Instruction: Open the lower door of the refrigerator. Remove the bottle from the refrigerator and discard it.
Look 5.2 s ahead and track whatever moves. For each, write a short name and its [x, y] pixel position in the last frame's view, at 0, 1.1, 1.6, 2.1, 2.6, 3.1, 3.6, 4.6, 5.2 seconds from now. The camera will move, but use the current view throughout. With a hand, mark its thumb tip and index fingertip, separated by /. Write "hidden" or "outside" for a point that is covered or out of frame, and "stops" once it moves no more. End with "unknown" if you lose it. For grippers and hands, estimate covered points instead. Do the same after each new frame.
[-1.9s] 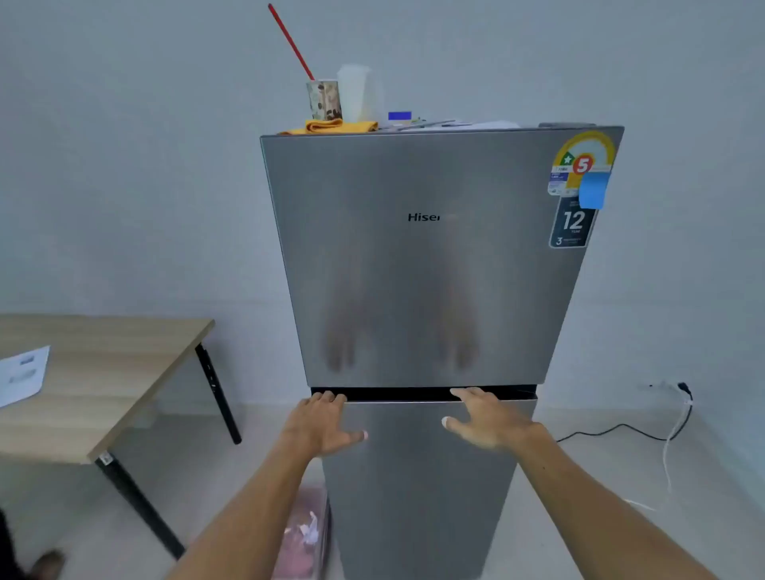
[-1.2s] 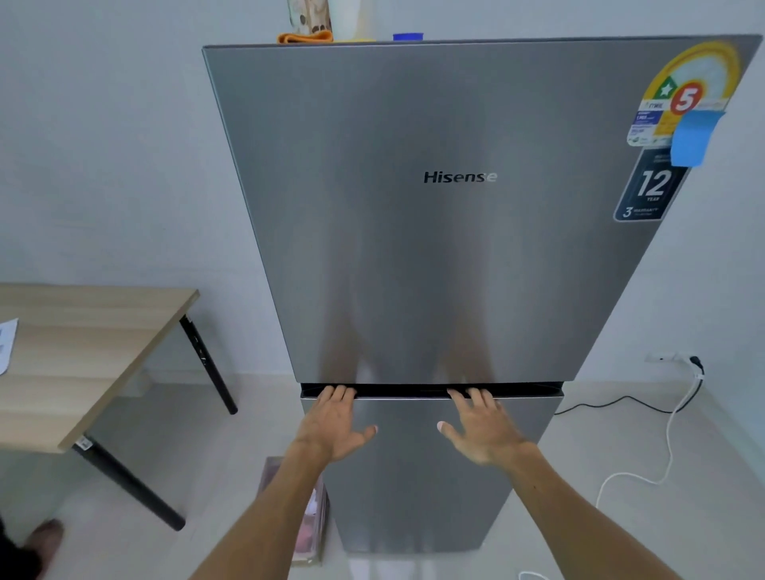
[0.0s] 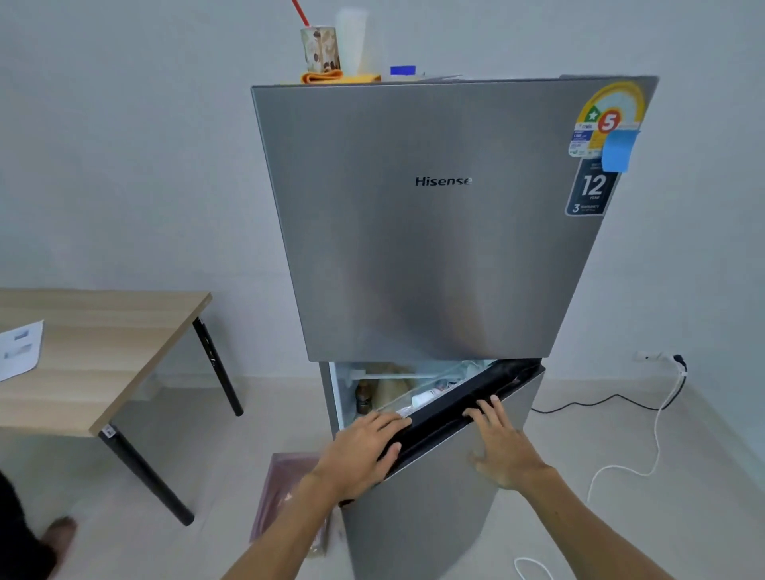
lower refrigerator door: [433, 490] [583, 553] [608, 555] stops
left hand: [401, 439]/[412, 416] [567, 473]/[604, 442] [521, 489]/[544, 463] [516, 483]/[539, 462] [525, 510]/[542, 475] [378, 498]/[372, 464] [355, 495]/[345, 466] [376, 454]/[359, 435] [370, 477]/[363, 456]
right hand: [472, 451]/[465, 411] [616, 509]/[635, 470] [575, 556]/[578, 539] [574, 540]/[585, 497] [579, 553]/[584, 502] [501, 510]/[493, 474] [433, 508]/[432, 475] [393, 466]/[402, 448] [398, 475]/[404, 456]

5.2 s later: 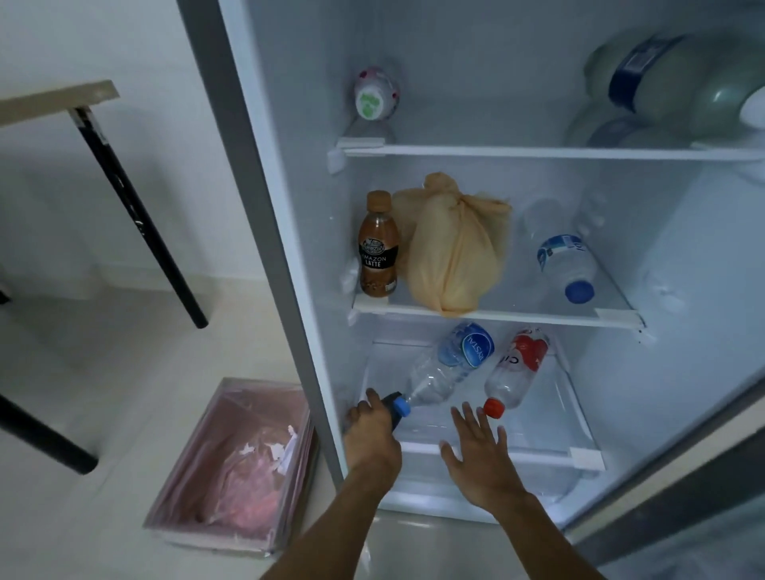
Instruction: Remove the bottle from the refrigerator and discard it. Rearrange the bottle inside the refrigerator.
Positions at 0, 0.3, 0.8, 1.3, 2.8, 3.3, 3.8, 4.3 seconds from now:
blackened banana: [390, 409] [387, 444] [258, 408] [189, 390] hidden hidden [267, 487] [267, 487]
left hand: [382, 436]/[370, 392] [374, 472]/[363, 433] [232, 466]/[215, 426] [153, 444]/[134, 413] unknown
right hand: [441, 436]/[455, 401] [437, 446]/[450, 402] [280, 355]/[308, 238] [260, 354]/[279, 258] unknown

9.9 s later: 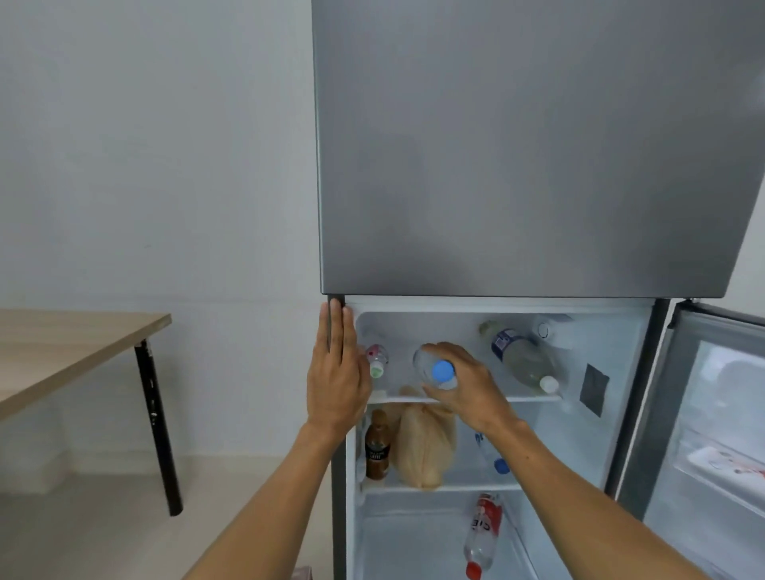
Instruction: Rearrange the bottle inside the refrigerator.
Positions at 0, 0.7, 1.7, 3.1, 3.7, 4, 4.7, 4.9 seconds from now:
small water bottle with light blue cap: [434, 367] [409, 359] [402, 353] stops
brown latte bottle: [377, 445] [377, 445] [374, 430] [410, 438] [446, 369] [445, 363] [434, 352] [429, 359]
small water bottle with dark blue cap: [491, 452] [491, 452] [485, 433] [516, 454] [514, 391] [501, 376] [464, 362] [455, 361]
left hand: [360, 349]/[340, 306] [360, 347]/[340, 306] [378, 488]/[400, 447] [416, 455]/[401, 433] [451, 392]/[431, 362] [448, 382]/[440, 360] [463, 378]/[447, 350] [456, 386]/[437, 347]
right hand: [421, 392]/[424, 351] [401, 387]/[407, 346] [478, 441]/[482, 414] [509, 473]/[505, 463] [509, 401]/[505, 369] [491, 396]/[495, 354] [472, 356]/[465, 339] [462, 355]/[453, 340]

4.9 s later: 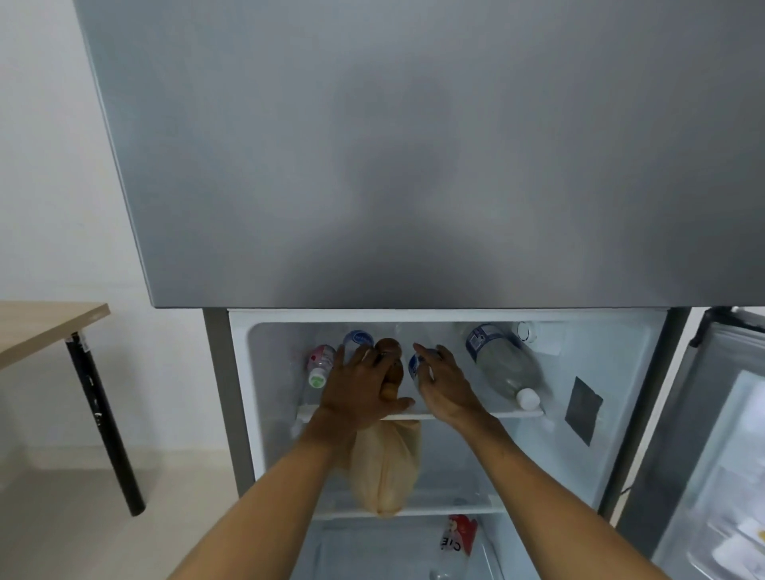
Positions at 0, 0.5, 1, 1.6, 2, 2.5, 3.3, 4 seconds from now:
small water bottle with dark blue cap: [418, 366] [443, 360] stops
small bottle with red cap and label: [454, 547] [454, 547] [454, 547] [449, 549] [455, 579] outside [454, 451] [431, 380]
left hand: [413, 402]/[395, 350] [391, 394]/[373, 352] [280, 508]/[246, 479] [296, 560]/[260, 532] [295, 558]/[258, 533] [294, 571]/[259, 528] [268, 384]/[219, 328] [268, 373]/[227, 331]
right hand: [424, 361]/[416, 341] [427, 374]/[433, 344] [438, 545]/[436, 546] [428, 579]/[437, 546] outside/[469, 562] outside/[433, 568] [443, 468]/[442, 394] [419, 419]/[434, 376]

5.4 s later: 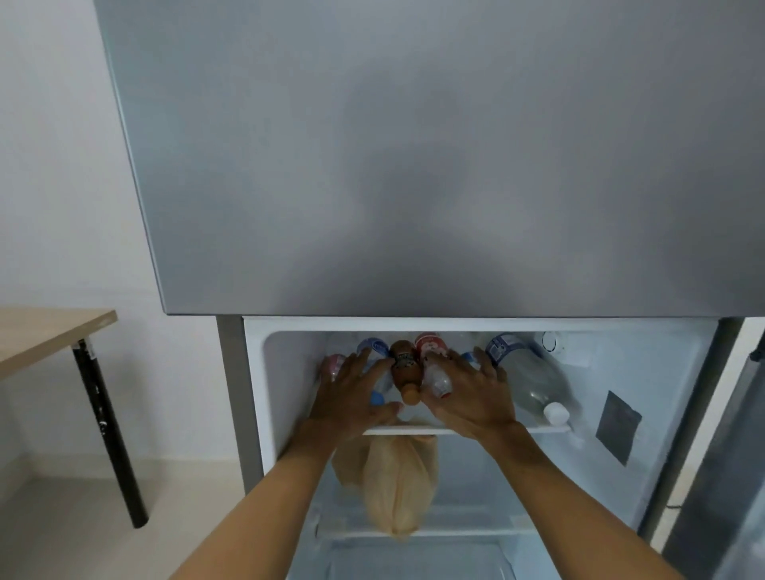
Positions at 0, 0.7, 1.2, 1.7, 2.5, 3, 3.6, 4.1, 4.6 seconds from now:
left hand: [403, 406]/[388, 356] [405, 402]/[381, 353] [401, 425]/[364, 365] [388, 438]/[367, 378] outside outside outside outside outside
right hand: [417, 395]/[429, 355] [432, 393]/[460, 378] [463, 409]/[467, 365] [478, 441]/[484, 396] outside outside outside outside unknown

